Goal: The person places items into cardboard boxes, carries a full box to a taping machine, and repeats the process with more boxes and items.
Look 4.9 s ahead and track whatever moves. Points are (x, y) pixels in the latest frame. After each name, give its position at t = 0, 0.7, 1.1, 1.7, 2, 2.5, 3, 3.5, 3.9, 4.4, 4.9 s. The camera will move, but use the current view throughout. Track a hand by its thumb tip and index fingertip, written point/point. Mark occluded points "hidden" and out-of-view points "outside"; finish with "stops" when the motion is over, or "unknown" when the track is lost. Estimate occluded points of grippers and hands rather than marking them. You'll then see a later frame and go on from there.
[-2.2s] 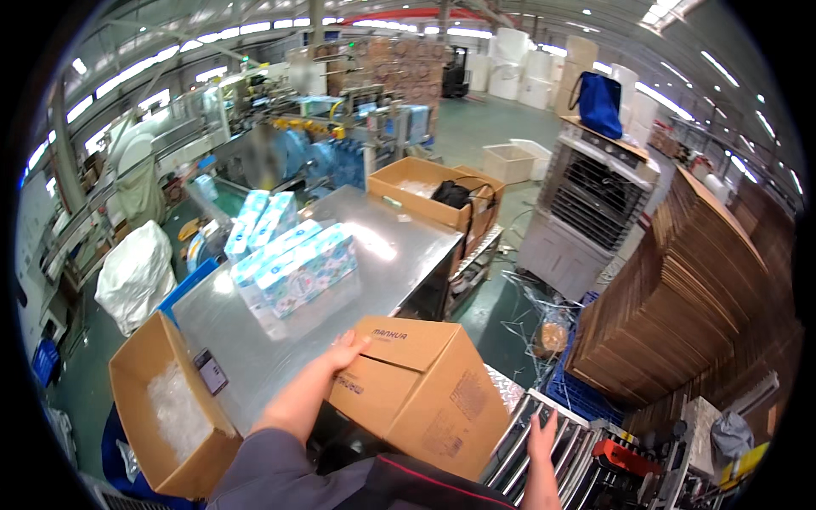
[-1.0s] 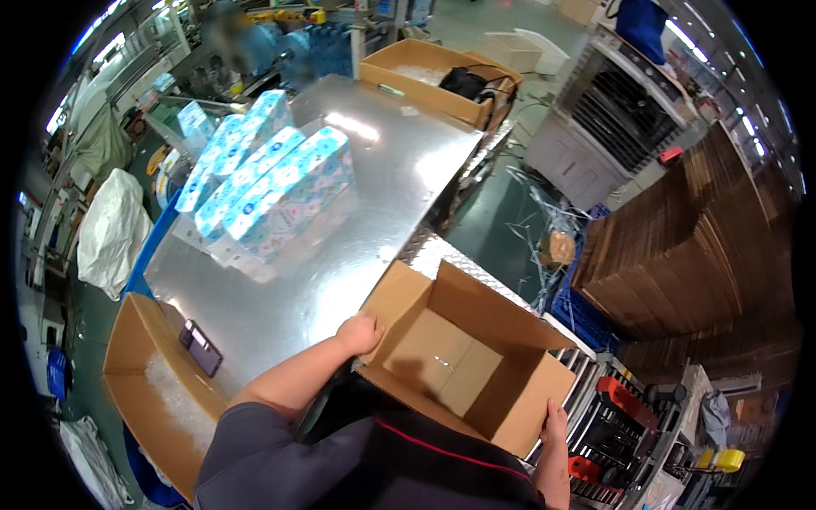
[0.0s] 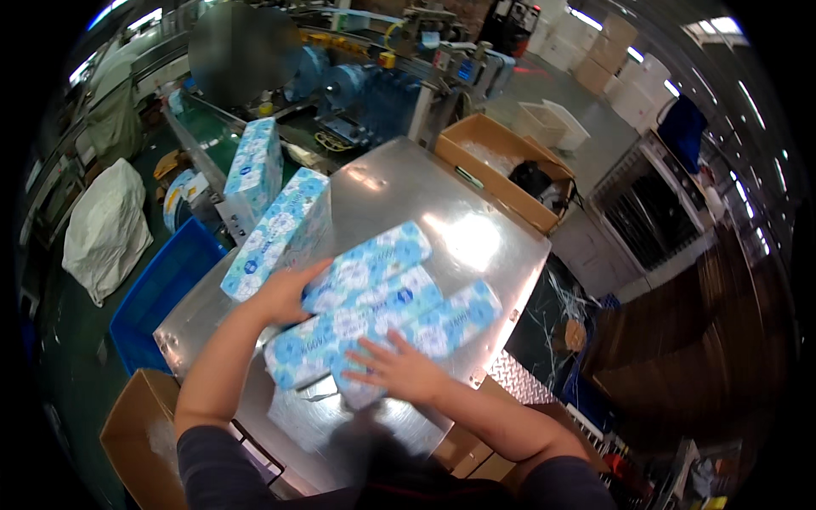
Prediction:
blue floral tissue pack: (427, 338) (398, 409) (509, 491) (520, 502) (502, 484) hidden hidden hidden hidden (471, 465) (471, 465)
blue floral tissue pack: (351, 328) (378, 366) (563, 435) (552, 473) (527, 464) (494, 449) stops
blue floral tissue pack: (367, 265) (369, 316) (572, 358) (568, 440) (543, 437) (516, 423) stops
small clear plastic packet: hidden hidden hidden hidden hidden hidden hidden outside outside (466, 447) hidden
left hand: (314, 317)/(329, 260) (270, 357)/(291, 348) (446, 379)/(460, 366) (513, 483)/(533, 439) (496, 476)/(522, 443) (460, 448)/(469, 429) (236, 479)/(222, 475) outside outside (443, 452)/(440, 444) (218, 449)/(182, 433)
right hand: (380, 394)/(348, 374) (483, 300)/(469, 288) (632, 361)/(609, 338) (549, 502)/(572, 459) (523, 496)/(541, 455) (522, 458)/(536, 423) (521, 450)/(527, 422) (524, 451)/(527, 431) (529, 457)/(534, 435) (536, 462)/(543, 442) (508, 442)/(506, 428)

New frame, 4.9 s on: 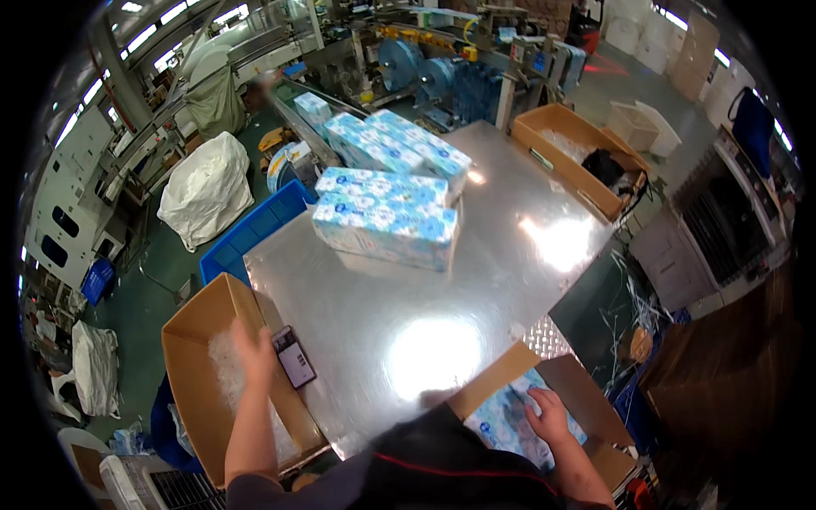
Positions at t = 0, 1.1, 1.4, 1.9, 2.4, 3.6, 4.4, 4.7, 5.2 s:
brown cardboard box: (542, 414) (542, 414) (542, 414) (542, 414) (542, 414) (589, 468) outside outside outside
blue floral tissue pack: (385, 229) (396, 337) (416, 350) (511, 438) (514, 474) hidden hidden hidden hidden
blue floral tissue pack: (381, 187) (384, 285) (400, 295) (555, 384) (550, 446) (578, 467) hidden hidden hidden
blue floral tissue pack: (423, 147) (388, 243) (411, 249) (593, 317) (583, 418) (599, 451) hidden hidden hidden
left hand: (269, 338)/(245, 317) (448, 356)/(458, 313) (339, 273)/(331, 252) (477, 300)/(486, 303) (520, 433)/(538, 389) (536, 466)/(564, 434) (587, 479)/(588, 460) (619, 493)/(621, 475) (546, 482)/(538, 480)
right hand: (528, 409)/(530, 393) (432, 243)/(446, 243) (536, 274)/(536, 266) (674, 382)/(659, 359) (552, 482)/(596, 445) (590, 467)/(614, 453) (593, 504)/(611, 496) outside unknown

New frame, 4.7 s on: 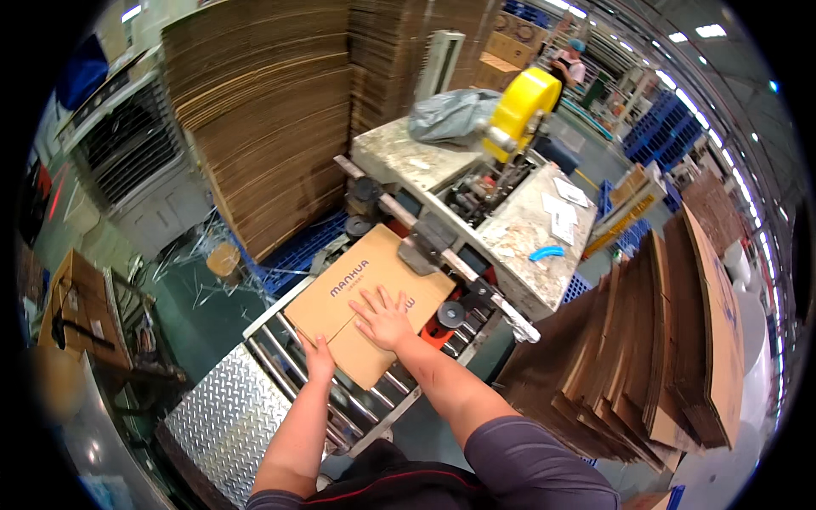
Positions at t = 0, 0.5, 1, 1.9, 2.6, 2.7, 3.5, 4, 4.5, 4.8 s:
brown cardboard box: (367, 303) (400, 306) (400, 306) hidden hidden hidden hidden hidden hidden hidden
brown cardboard box: (714, 319) (714, 319) (729, 396) outside (217, 434) (200, 454) (212, 482) (217, 474) (266, 438) (214, 477)
left hand: (319, 336)/(300, 331) (311, 430)/(314, 435) (269, 464)/(263, 446) outside outside outside (192, 509)/(189, 501) (219, 504)/(209, 485) (238, 493)/(228, 492) outside
right hand: (359, 326)/(355, 303) (661, 372)/(701, 363) outside (226, 483)/(221, 446) (275, 452)/(260, 440) (253, 471)/(238, 465) (247, 411)/(243, 384) outside/(221, 496) (340, 366)/(344, 367) (293, 401)/(302, 400)

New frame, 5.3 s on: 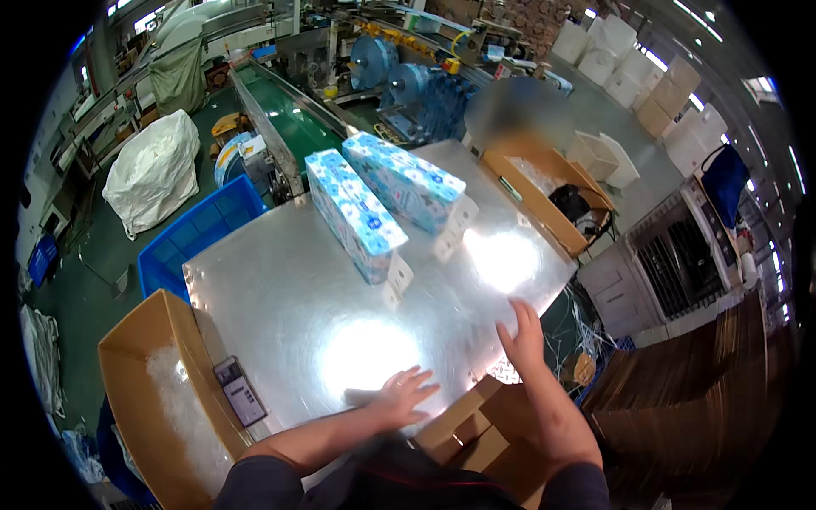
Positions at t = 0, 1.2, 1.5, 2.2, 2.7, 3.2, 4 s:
blue floral tissue pack: (404, 181) (440, 287) (652, 347) (508, 447) (478, 449) stops
blue floral tissue pack: (353, 214) (392, 353) (480, 352) (476, 485) hidden hidden hidden
left hand: (424, 414)/(435, 384) (403, 380)/(445, 352) (440, 392)/(453, 311) (453, 476)/(472, 465) (177, 398)/(173, 387) (230, 430)/(210, 412) (228, 420)/(226, 418)
right hand: (503, 326)/(518, 300) (446, 323)/(467, 270) (590, 441)/(642, 413) (507, 472)/(515, 438) (458, 470)/(473, 440) (408, 444)/(406, 419) (384, 442)/(378, 421)

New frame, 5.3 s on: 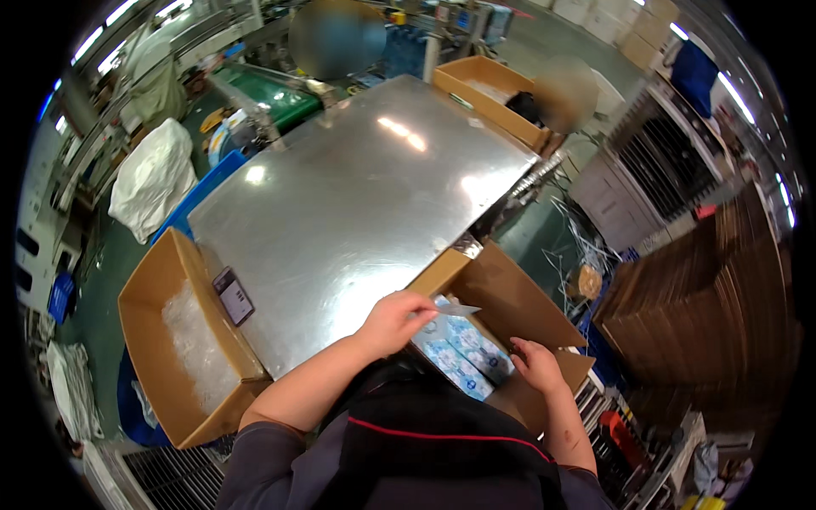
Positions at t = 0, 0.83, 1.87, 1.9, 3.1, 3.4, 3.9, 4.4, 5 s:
left hand: (430, 318)/(429, 313) (428, 354)/(428, 349) (236, 369)/(227, 361) (236, 376)/(230, 373) (251, 370)/(251, 379) (252, 373)/(251, 375) (214, 376)/(209, 382) (233, 363)/(233, 371) (215, 289)/(206, 277)
right hand: (512, 359)/(513, 342) (488, 346)/(494, 345) (416, 290)/(413, 291) (407, 292)/(405, 293) (318, 284)/(316, 263) (319, 289)/(317, 266) (323, 297)/(322, 270) (326, 306)/(321, 276) (329, 310)/(326, 279)

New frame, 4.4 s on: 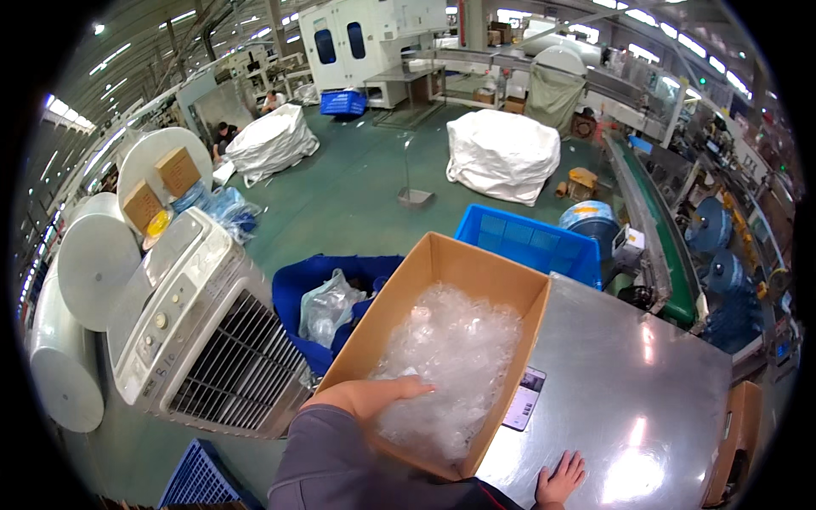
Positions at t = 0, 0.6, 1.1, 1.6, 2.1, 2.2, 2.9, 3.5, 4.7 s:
small clear plastic packet: hidden hidden hidden hidden hidden hidden (468, 369) (398, 421) (426, 413)
smartphone: (523, 398) (523, 398) (523, 398) (523, 398) (523, 398) (523, 398) (523, 398) (523, 394) outside
left hand: (434, 393)/(418, 383) (503, 345)/(507, 325) (498, 359)/(505, 347) (449, 417)/(462, 400) (489, 323)/(481, 308) (487, 325)/(478, 310) (459, 370)/(451, 358) (422, 420)/(422, 402) (430, 432)/(426, 425)
right hand: (543, 473)/(568, 455) (540, 478)/(567, 461) (537, 480)/(562, 464) (538, 480)/(563, 462) (536, 481)/(560, 463) (536, 481)/(560, 464) (538, 481)/(562, 461) (533, 399)/(523, 409) outside

